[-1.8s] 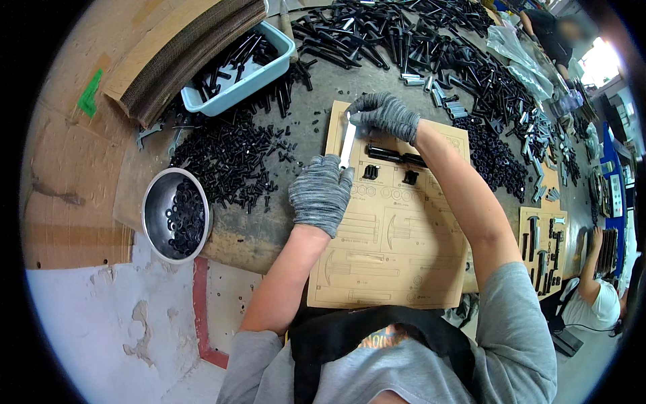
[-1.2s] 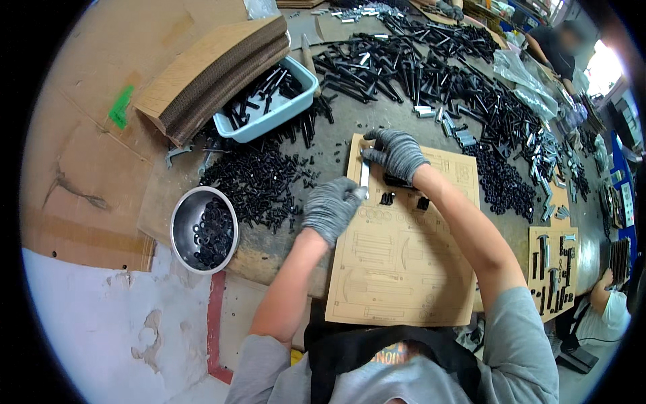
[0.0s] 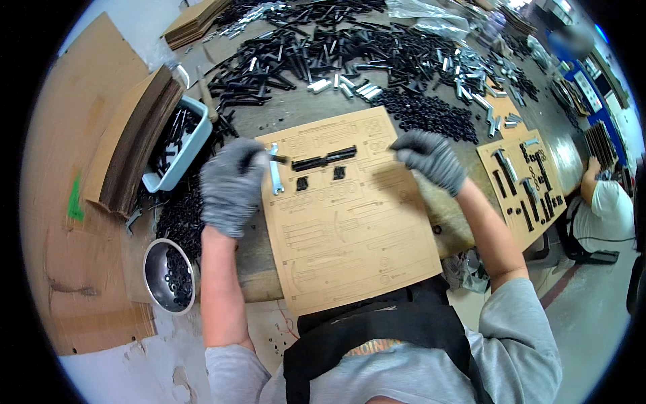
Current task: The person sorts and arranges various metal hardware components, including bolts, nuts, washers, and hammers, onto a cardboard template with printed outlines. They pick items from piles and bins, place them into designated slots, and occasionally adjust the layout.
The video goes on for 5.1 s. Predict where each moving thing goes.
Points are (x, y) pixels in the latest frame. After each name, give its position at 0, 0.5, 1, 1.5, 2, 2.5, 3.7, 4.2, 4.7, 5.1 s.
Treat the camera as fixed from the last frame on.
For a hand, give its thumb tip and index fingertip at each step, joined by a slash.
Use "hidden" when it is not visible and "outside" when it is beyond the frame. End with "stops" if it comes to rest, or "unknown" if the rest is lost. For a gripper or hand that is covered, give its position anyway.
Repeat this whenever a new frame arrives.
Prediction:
pair of black bolts: (277, 159) (386, 153) (388, 156) (378, 159) stops
long black hex bolt: hidden hidden hidden hidden hidden (237, 105) (349, 232) (331, 288) (342, 286) (342, 286)
left hand: (262, 154)/(260, 149) (380, 158)/(378, 145) (376, 164)/(372, 154) (353, 140)/(347, 126) (240, 123)/(232, 128) (232, 102)/(239, 110) (354, 253)/(344, 252) (330, 297)/(322, 281) (348, 219)/(337, 200) (371, 186)/(365, 179)
right hand: (398, 155)/(395, 148) (403, 179)/(404, 168) (394, 163)/(397, 150) (411, 155)/(412, 143) (412, 154)/(411, 150) (418, 143)/(413, 144) (354, 242)/(351, 236) (345, 291)/(344, 281) (404, 178)/(403, 163) (398, 170)/(400, 161)

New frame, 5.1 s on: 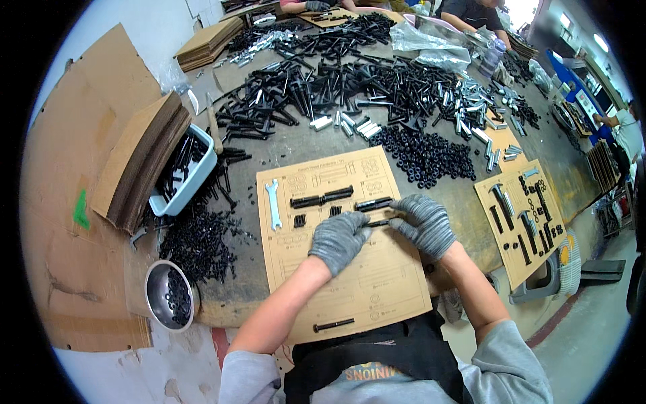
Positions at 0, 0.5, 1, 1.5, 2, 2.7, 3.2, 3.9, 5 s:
black T-handle pin: hidden hidden hidden hidden hidden (263, 118) (327, 233) (357, 259) (356, 258)
black T-handle pin: hidden hidden hidden hidden hidden (253, 117) (312, 266) (311, 300) (317, 305)
left hand: (368, 230)/(364, 222) (241, 228)/(242, 228) (257, 225)/(253, 223) (252, 230)/(249, 230) (264, 230)/(260, 230) (260, 228)/(259, 226) (293, 266)/(292, 250) (286, 301)/(284, 287) (185, 288)/(179, 276)
right hand: (395, 215)/(397, 206) (364, 125)/(373, 122) (382, 132)/(394, 125) (360, 249)/(369, 243) (260, 139)/(259, 137) (251, 115)/(250, 119) (339, 254)/(338, 245) (392, 258)/(396, 250) (374, 280)/(369, 268)

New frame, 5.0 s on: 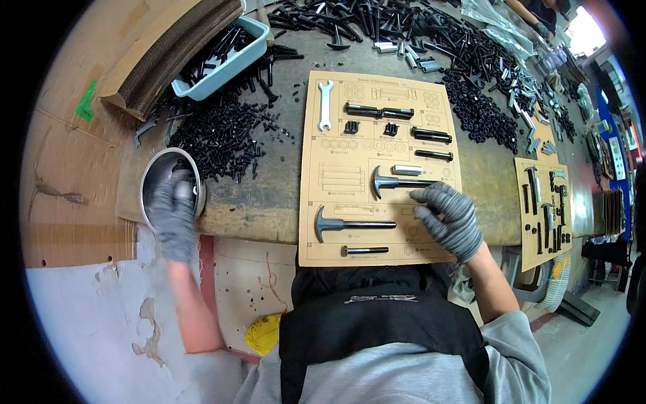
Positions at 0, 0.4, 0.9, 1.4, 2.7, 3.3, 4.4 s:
left hand: (189, 188)/(184, 173) (181, 196)/(180, 190) (227, 122)/(229, 116) (353, 87)/(348, 87) (331, 89)/(328, 80) (344, 104)/(342, 99) (348, 99)/(351, 87)
right hand: (418, 211)/(416, 195) (421, 198)/(417, 189) (411, 144)/(406, 136) (413, 121)/(410, 115) (366, 104)/(351, 93) (375, 103)/(365, 92) (368, 101)/(370, 98)

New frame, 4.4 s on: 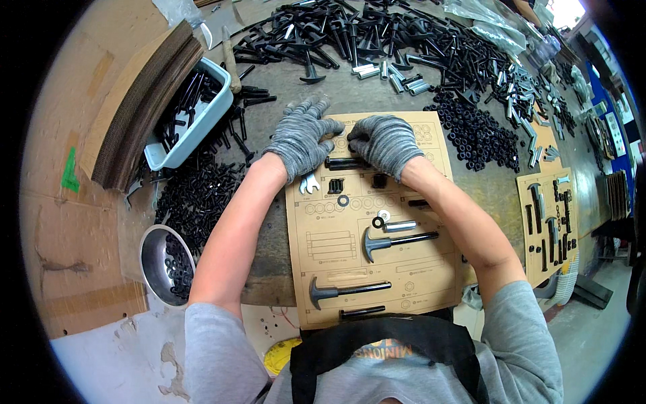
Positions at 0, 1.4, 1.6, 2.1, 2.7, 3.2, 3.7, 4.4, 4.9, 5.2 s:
silver wrench: (309, 182) (309, 182) (299, 164) stops
bunch of black washers: (348, 137) (333, 140) stops
black flat washer: (343, 200) (343, 200) (343, 200) (343, 200) (343, 200) (343, 200) (350, 202) (359, 204) (351, 204) (347, 205)
black flat washer: (378, 222) (378, 222) (378, 222) (378, 222) (378, 222) (378, 222) (394, 198) hidden hidden hidden
left hand: (332, 143)/(334, 128) (288, 172)/(285, 164) (303, 191)/(294, 182) (316, 190)/(296, 182) (306, 199)/(297, 187) (289, 230)/(289, 217) (373, 215)/(372, 203) (348, 212)/(345, 201) (268, 257)/(263, 248) (238, 253)/(233, 251)
right hand: (354, 144)/(356, 138) (333, 167)/(331, 156) (320, 186)/(320, 170) (318, 139)/(307, 130) (334, 137)/(329, 127) (398, 211)/(390, 205) (413, 202)/(398, 193) (390, 205)/(391, 194) (271, 214)/(277, 203) (243, 142)/(253, 127)

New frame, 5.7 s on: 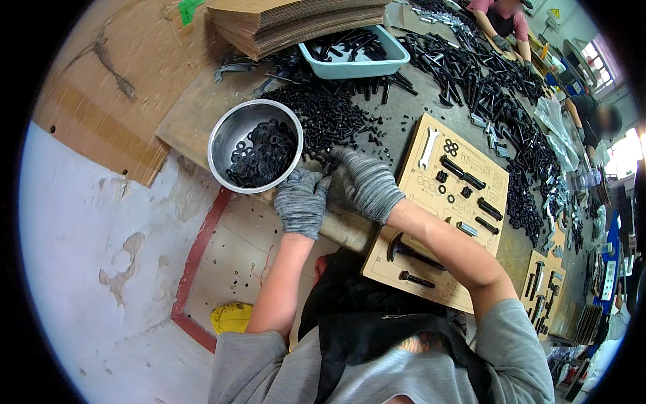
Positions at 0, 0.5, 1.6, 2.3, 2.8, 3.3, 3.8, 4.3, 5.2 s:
left hand: (325, 181)/(318, 177) (320, 178)/(315, 175) (332, 178)/(333, 182) (298, 178)/(291, 173) (302, 183)/(297, 178) (307, 175)/(299, 178) (304, 176)/(298, 175) (422, 194)/(416, 185) (430, 199)/(435, 190)
right hand: (341, 170)/(335, 154) (338, 175)/(327, 154) (356, 136)/(363, 136) (338, 152)/(335, 146) (315, 177)/(300, 153) (326, 150)/(318, 128) (334, 126)/(332, 103) (441, 187)/(442, 184) (447, 218)/(449, 203)

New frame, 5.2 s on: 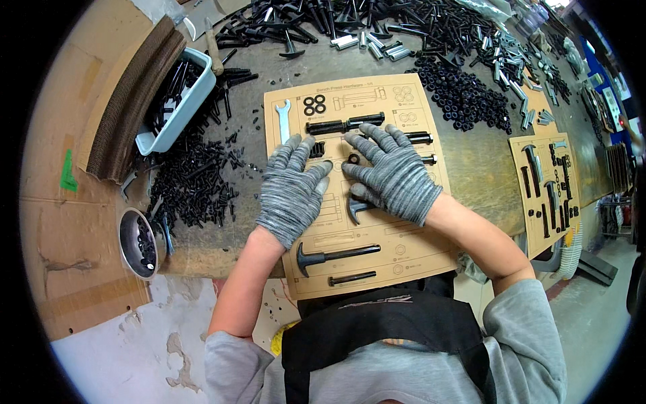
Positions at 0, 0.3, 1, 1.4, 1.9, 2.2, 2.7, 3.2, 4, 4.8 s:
left hand: (323, 181)/(324, 165) (331, 184)/(333, 168) (341, 181)/(343, 164) (328, 182)/(327, 169) (331, 183)/(331, 168) (331, 183)/(333, 168) (332, 183)/(334, 166) (272, 188)/(273, 171) (255, 182)/(248, 158) (231, 193)/(235, 189)
right hand: (352, 189)/(350, 165) (356, 187)/(351, 163) (374, 179)/(370, 159) (383, 178)/(381, 157) (376, 185)/(373, 163) (372, 185)/(368, 162) (363, 186)/(353, 163) (386, 178)/(382, 156) (476, 155)/(486, 132) (521, 85)/(521, 76)

